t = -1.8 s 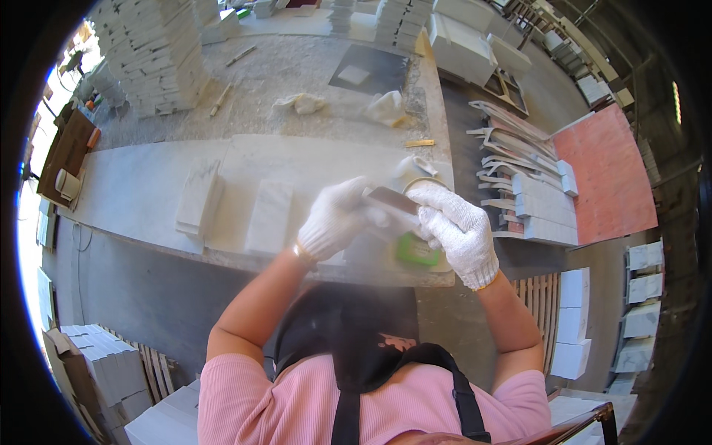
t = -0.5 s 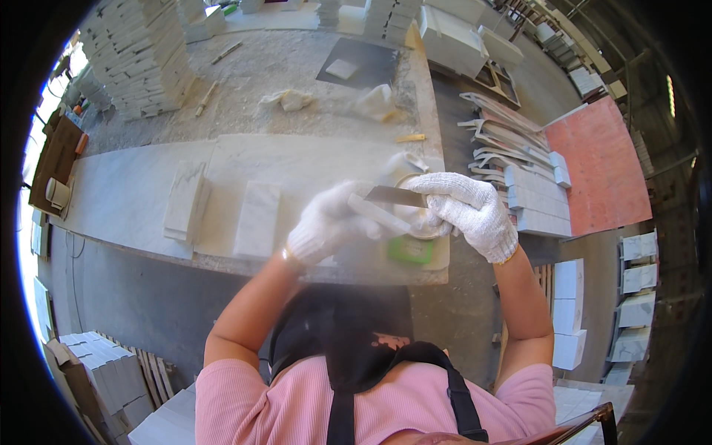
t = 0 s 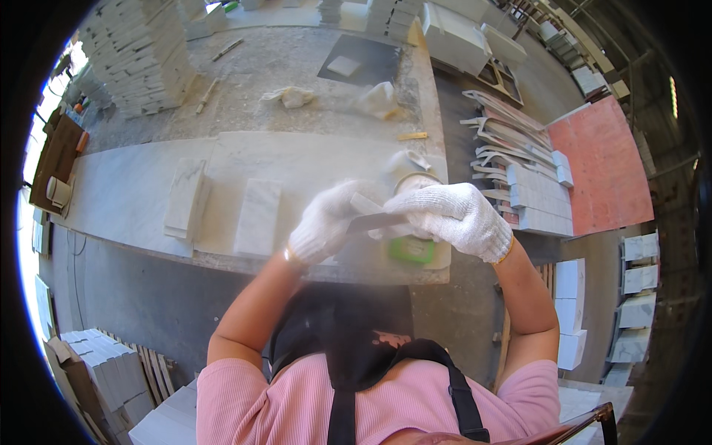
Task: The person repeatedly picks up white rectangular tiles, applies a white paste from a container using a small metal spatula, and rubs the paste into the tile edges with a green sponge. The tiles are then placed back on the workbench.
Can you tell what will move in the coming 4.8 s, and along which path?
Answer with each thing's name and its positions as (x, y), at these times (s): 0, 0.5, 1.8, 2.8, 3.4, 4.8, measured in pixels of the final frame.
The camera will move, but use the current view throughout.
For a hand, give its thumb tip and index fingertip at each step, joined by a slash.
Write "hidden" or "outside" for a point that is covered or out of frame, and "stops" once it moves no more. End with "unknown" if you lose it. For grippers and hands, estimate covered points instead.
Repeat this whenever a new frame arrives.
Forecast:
white marble tile: (378, 214) (377, 217) (383, 223) (383, 224) (372, 228) (276, 210)
small metal spatula: (379, 221) (379, 211) (407, 207) (411, 207) (367, 218) (373, 251)
left hand: (377, 224)/(378, 201) (381, 229)/(375, 202) (381, 236)/(373, 209) (380, 237)/(373, 215) (380, 236)/(373, 216) (326, 179)/(327, 170)
right hand: (421, 224)/(394, 207) (415, 223)/(397, 203) (437, 232)/(425, 204) (438, 232)/(427, 206) (403, 238)/(393, 210) (402, 260)/(389, 249)

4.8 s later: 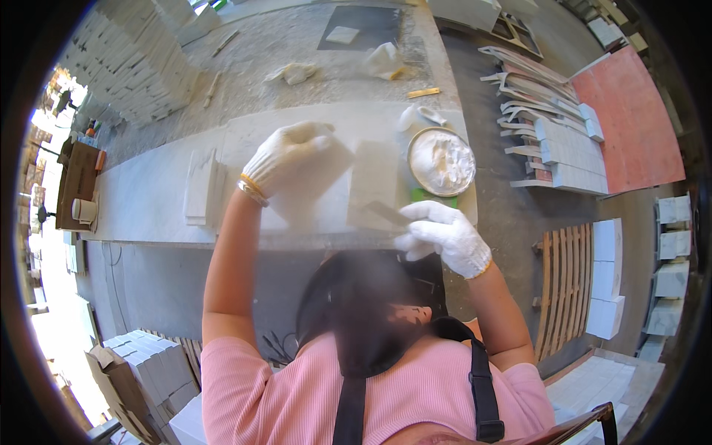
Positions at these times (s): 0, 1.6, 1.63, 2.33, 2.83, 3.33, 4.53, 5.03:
white marble tile: (287, 184) (274, 192) stops
white marble tile: (374, 184) (377, 198) (377, 198) (375, 196) (398, 200) (391, 197) (381, 183) (379, 204)
small metal spatula: (389, 214) (406, 204) (406, 206) (389, 209) (425, 185) hidden (466, 175) (466, 175)
green sponge: (434, 199) (434, 199) (434, 199) (434, 199) (434, 199) (434, 199) (434, 199) (428, 217)
left hand: (330, 145)/(333, 137) (377, 230)/(379, 171) (377, 230)/(379, 171) (377, 227)/(380, 172) (403, 221)/(387, 165) (408, 187)/(406, 184) (388, 180)/(389, 177) (385, 207)/(389, 185)
right hand: (420, 220)/(407, 210) (423, 221)/(419, 202) (422, 221)/(418, 202) (401, 227)/(399, 209) (427, 227)/(437, 194) (461, 249)/(464, 216) (432, 230)/(438, 208) (430, 236)/(437, 211)

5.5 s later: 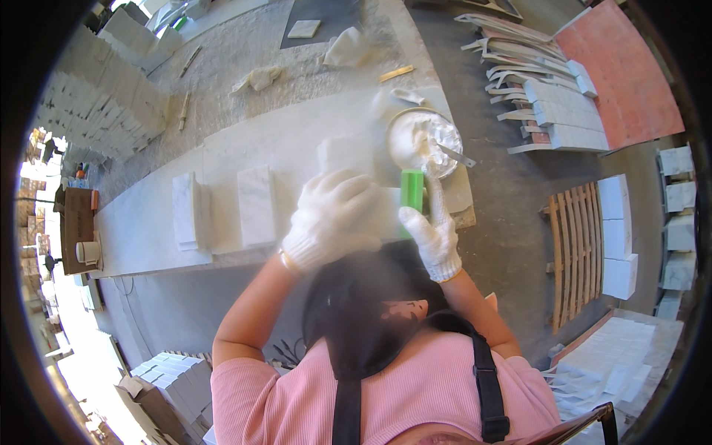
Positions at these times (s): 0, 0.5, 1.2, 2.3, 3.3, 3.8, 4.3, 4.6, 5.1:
green sponge: (412, 200) (405, 194) (406, 199) (407, 207) (419, 197) (423, 210) (413, 205) (416, 210) (406, 197)
left hand: (369, 246)/(372, 190) (377, 245)/(375, 192) (377, 244)/(376, 191) (377, 244)/(376, 191) (372, 241)/(377, 191) (362, 212)/(358, 169) (367, 219)/(353, 169) stops
right hand: (403, 211)/(424, 169) (408, 212)/(430, 171) (416, 208)/(433, 168) (403, 220)/(428, 167) (415, 204)/(432, 165) (432, 214)/(424, 186) (412, 212)/(415, 178) (414, 218)/(419, 183) (410, 213)/(411, 182)

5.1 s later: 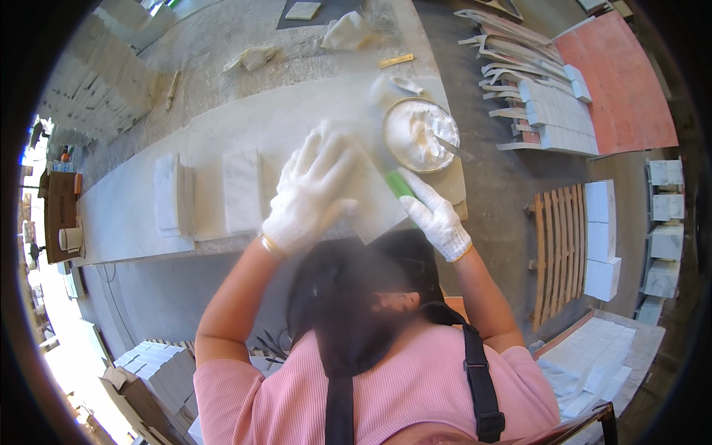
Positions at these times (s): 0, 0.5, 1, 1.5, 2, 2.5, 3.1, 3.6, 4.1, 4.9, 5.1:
white marble tile: (362, 191) (357, 187) (357, 187) (357, 187) (363, 199) (375, 232) (377, 238) (280, 226) (235, 193) stops
left hand: (359, 209)/(348, 154) (396, 288)/(411, 250) (320, 239)/(315, 219) (335, 233)/(321, 209) (338, 229)/(330, 209) (362, 219)/(368, 203) (372, 232)/(373, 207) (262, 211)/(269, 195) (239, 169)/(217, 153) (324, 177)/(314, 160) (299, 186)/(307, 176)
right hand: (404, 204)/(406, 172) (397, 209)/(397, 175) (401, 233)/(423, 183) (423, 197)/(420, 185) (405, 224)/(399, 218) (406, 253)/(408, 245) (412, 160)/(400, 159) (428, 205)/(419, 192) (420, 213)/(414, 198) (370, 209)/(384, 176) (371, 210)/(385, 178)

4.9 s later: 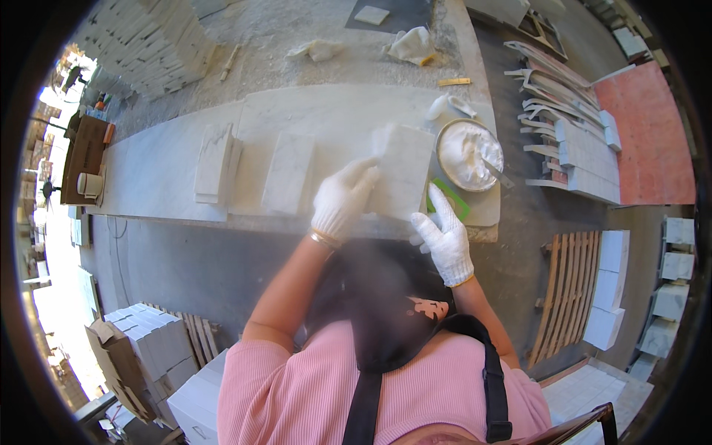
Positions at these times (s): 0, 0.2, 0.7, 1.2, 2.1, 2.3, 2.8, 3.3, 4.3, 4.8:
white marble tile: (402, 172) (402, 172) (406, 193) (409, 213) (407, 230) (408, 234) (411, 243) (409, 258) (406, 266) (409, 260)
left hand: (376, 176)/(367, 159) (351, 180)/(358, 173) (370, 236)/(374, 225) (372, 234)/(384, 228) (371, 233)/(381, 206) (394, 250)/(392, 214) (390, 236)/(398, 211) (397, 227)/(410, 213) (395, 233)/(411, 223) (394, 241)/(410, 226)
right hand: (414, 215)/(430, 188) (415, 216)/(430, 190) (427, 237)/(430, 204) (437, 243)/(435, 216) (470, 222)/(457, 208) (477, 231)/(461, 214) (470, 251)/(460, 235) (430, 273)/(429, 234) (436, 262)/(430, 239) (447, 251)/(436, 237)

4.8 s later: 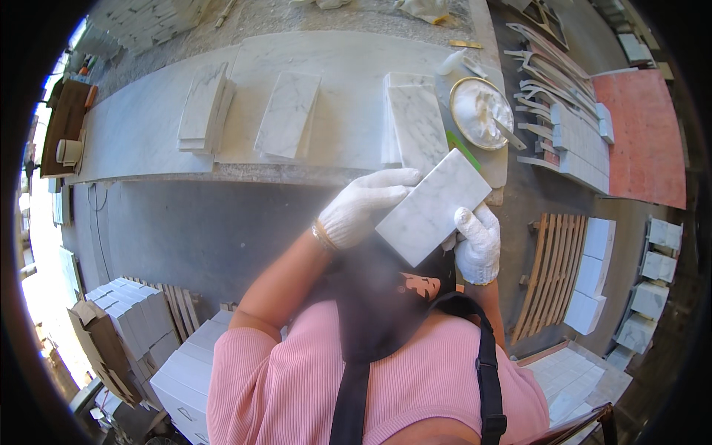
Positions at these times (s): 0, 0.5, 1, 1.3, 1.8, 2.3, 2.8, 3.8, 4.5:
white marble tile: (433, 207) (435, 204) (434, 202) (431, 205) (433, 209) (465, 175) (468, 141) (471, 153) (469, 148)
small metal spatula: (508, 135) (508, 135) (508, 135) (508, 135) (508, 135) (508, 135) (498, 130) (498, 125) (491, 127)
left hand: (405, 192)/(420, 178) (405, 193)/(419, 179) (407, 202)/(415, 188) (413, 213)/(414, 190) (421, 213)/(420, 196) (455, 153)/(459, 156) (454, 119)/(462, 123) (474, 147)/(466, 136) (469, 128)/(468, 128)
right hand: (463, 205)/(447, 193) (467, 203)/(450, 190) (452, 209)/(446, 187) (444, 217)/(441, 192) (444, 220)/(441, 198) (530, 154)/(534, 147) (496, 139)/(499, 130) (506, 129)/(504, 126) (499, 138)/(499, 133)

